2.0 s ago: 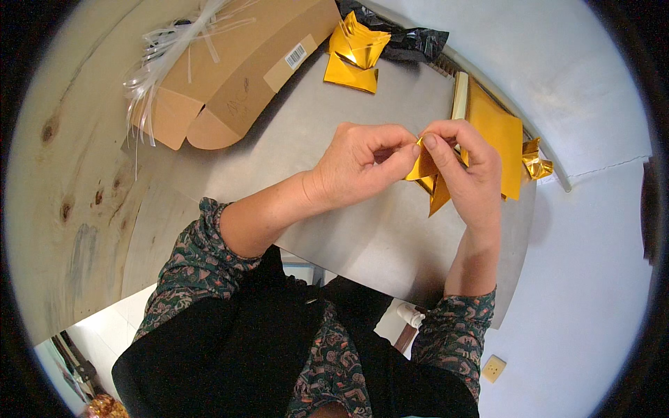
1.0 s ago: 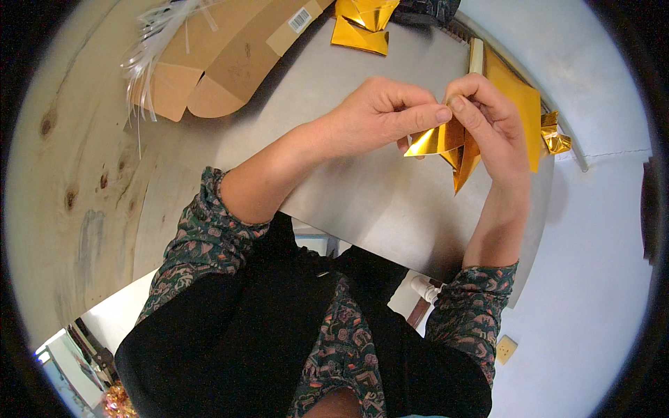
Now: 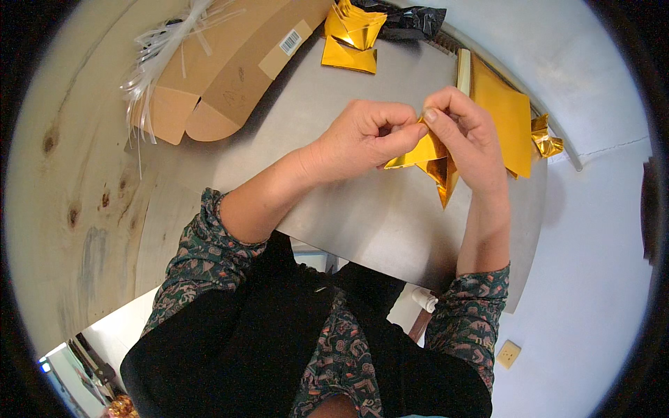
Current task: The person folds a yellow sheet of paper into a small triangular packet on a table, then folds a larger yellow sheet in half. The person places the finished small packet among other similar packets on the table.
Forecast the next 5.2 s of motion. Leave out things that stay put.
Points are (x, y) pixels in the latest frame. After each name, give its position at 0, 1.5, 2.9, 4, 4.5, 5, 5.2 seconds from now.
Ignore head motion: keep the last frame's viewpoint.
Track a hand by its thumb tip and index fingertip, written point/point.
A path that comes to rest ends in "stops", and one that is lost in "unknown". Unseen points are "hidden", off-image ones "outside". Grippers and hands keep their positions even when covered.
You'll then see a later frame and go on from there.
folded gold foil paper packet: (432, 155) (430, 144) (437, 116) (417, 183) (414, 188) (419, 182) (422, 183)
left hand: (422, 133)/(399, 151) (410, 137)/(406, 136) (412, 121)/(414, 103) (404, 157)/(407, 133) (402, 165)/(403, 142) (407, 166)/(410, 145) (410, 161)/(412, 146)
right hand: (426, 116)/(426, 120) (427, 110)/(427, 110) (443, 123)/(446, 113) (434, 178)/(435, 142) (431, 174)/(430, 149) (438, 153)/(438, 143) (440, 153)/(439, 143)

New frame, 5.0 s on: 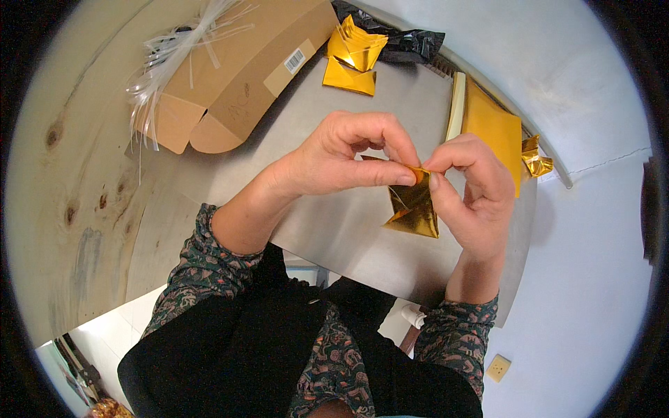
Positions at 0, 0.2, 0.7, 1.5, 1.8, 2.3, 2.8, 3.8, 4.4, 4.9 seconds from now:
folded gold foil paper packet: (413, 202) (415, 203) (412, 179) (414, 190) (417, 192) (419, 146) (427, 150) (427, 145) (431, 154) (428, 158)
left hand: (402, 187)/(405, 168) (405, 183)/(407, 169) (402, 168)/(403, 152) (410, 173)/(411, 162) (412, 168)/(410, 157) (377, 87)/(393, 107) (402, 117)/(402, 156) (403, 138)/(384, 159) (410, 151)/(388, 169) (410, 152)/(391, 174)
right hand: (431, 175)/(432, 166) (433, 175)/(433, 167) (426, 167)/(432, 155) (428, 166)/(434, 161) (430, 162)/(434, 157) (430, 141)/(429, 136) (443, 133)/(436, 134) (426, 142)/(427, 134) (421, 153)/(426, 147) (427, 141)/(426, 133)

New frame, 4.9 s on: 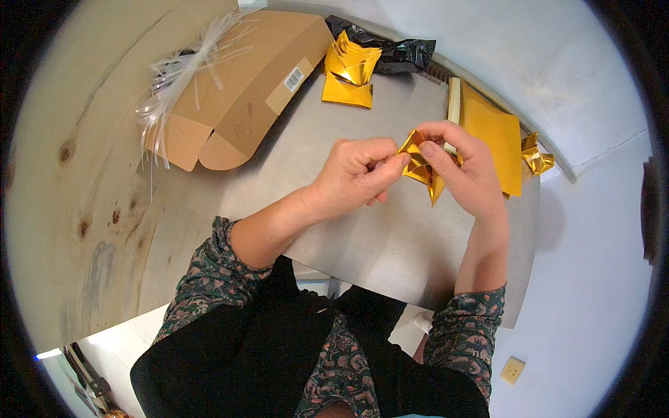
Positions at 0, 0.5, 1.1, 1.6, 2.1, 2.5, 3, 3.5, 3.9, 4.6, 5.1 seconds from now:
folded gold foil paper packet: (422, 164) (431, 143) (424, 153) (421, 163) (411, 141) (420, 149) (426, 154) (424, 156) (424, 144) (405, 137) (404, 122)
left hand: (405, 160)/(388, 182) (400, 153)/(391, 168) (399, 165)/(393, 147) (404, 153)/(391, 160) (367, 124)/(366, 143) (382, 151)/(380, 145) (388, 160)/(383, 146) (383, 152)/(381, 153) (384, 134)/(383, 143) (386, 127)/(379, 136) (383, 119)/(378, 129)
right hand: (419, 148)/(418, 140) (444, 140)/(445, 123) (437, 161)/(443, 151) (439, 158)/(443, 150) (452, 143)/(445, 118) (451, 149)/(449, 132) (452, 149)/(459, 134) (459, 149)/(465, 142) (463, 126)/(461, 129) (440, 120)/(435, 133) (449, 115)/(439, 106)

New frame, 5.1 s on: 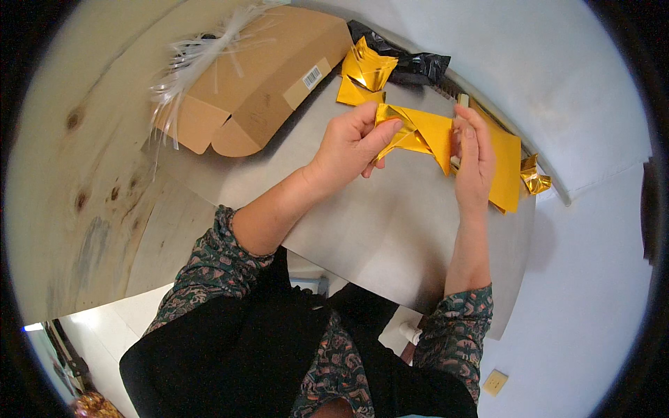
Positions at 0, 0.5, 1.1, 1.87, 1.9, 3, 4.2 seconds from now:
folded gold foil paper packet: (417, 131) (425, 105) (376, 97) (369, 102) (369, 102) (371, 111) (367, 109)
folded gold foil paper packet: (358, 94) (358, 94) (353, 97) (362, 111) (361, 112) (371, 119) (365, 117)
left hand: (398, 125)/(391, 134) (359, 90)/(366, 83) (343, 88)/(337, 89) (347, 100)/(346, 98) (346, 101)/(346, 99) (349, 110)/(347, 107) (342, 108)/(340, 106)
right hand: (459, 129)/(450, 119) (439, 133)/(439, 129) (390, 104)/(393, 112) (388, 104)/(393, 101) (389, 104)/(393, 101) stops

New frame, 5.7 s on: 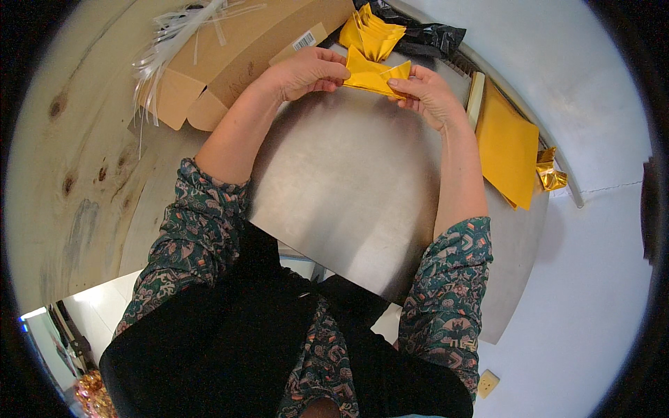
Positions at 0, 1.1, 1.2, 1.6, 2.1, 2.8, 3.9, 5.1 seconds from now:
folded gold foil paper packet: (374, 76) (377, 77) (376, 77) (370, 74) (367, 69) (373, 73) (385, 44) (368, 40)
folded gold foil paper packet: (371, 86) (370, 86) (370, 85) (368, 83) (366, 80) (362, 81) (369, 47) hidden
left hand: (350, 73)/(351, 69) (355, 69)/(354, 71) (361, 68)/(358, 75) (368, 76)/(364, 73) (364, 69)/(360, 68) (360, 59)/(359, 70) (355, 38)/(364, 46) (347, 39)/(359, 44)
right hand: (390, 79)/(391, 76) (392, 79)/(392, 73) (390, 79)/(391, 73) (386, 75)/(386, 73) (390, 72)/(390, 75) (393, 75)/(396, 78) (405, 58)/(405, 59) (391, 58)/(393, 54)

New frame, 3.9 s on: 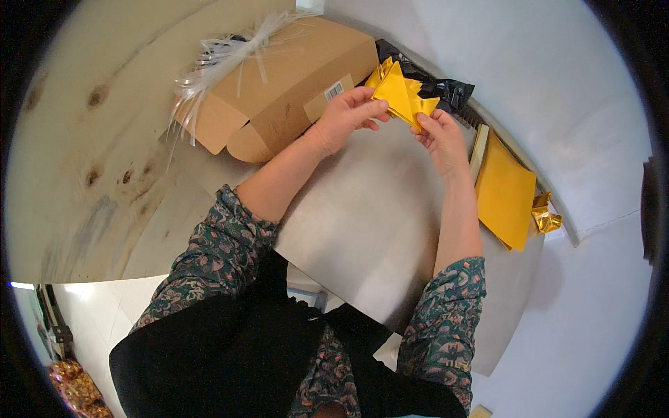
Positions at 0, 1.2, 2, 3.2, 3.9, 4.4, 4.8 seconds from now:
folded gold foil paper packet: (403, 99) (389, 95) (383, 95) (425, 93) (438, 180) (437, 179) (435, 187)
folded gold foil paper packet: (395, 110) hidden (367, 125) stops
left hand: (379, 94)/(386, 100) (372, 92)/(381, 97) (375, 91)/(377, 103) (400, 109)/(403, 109) (425, 174)/(429, 164) (425, 174)/(435, 152) (427, 180)/(439, 156)
right hand: (420, 113)/(420, 114) (408, 113)/(410, 109) (408, 109)/(409, 106) (416, 109)/(413, 108) (451, 181)/(457, 166) (444, 178)/(453, 171) (442, 185)/(455, 179)

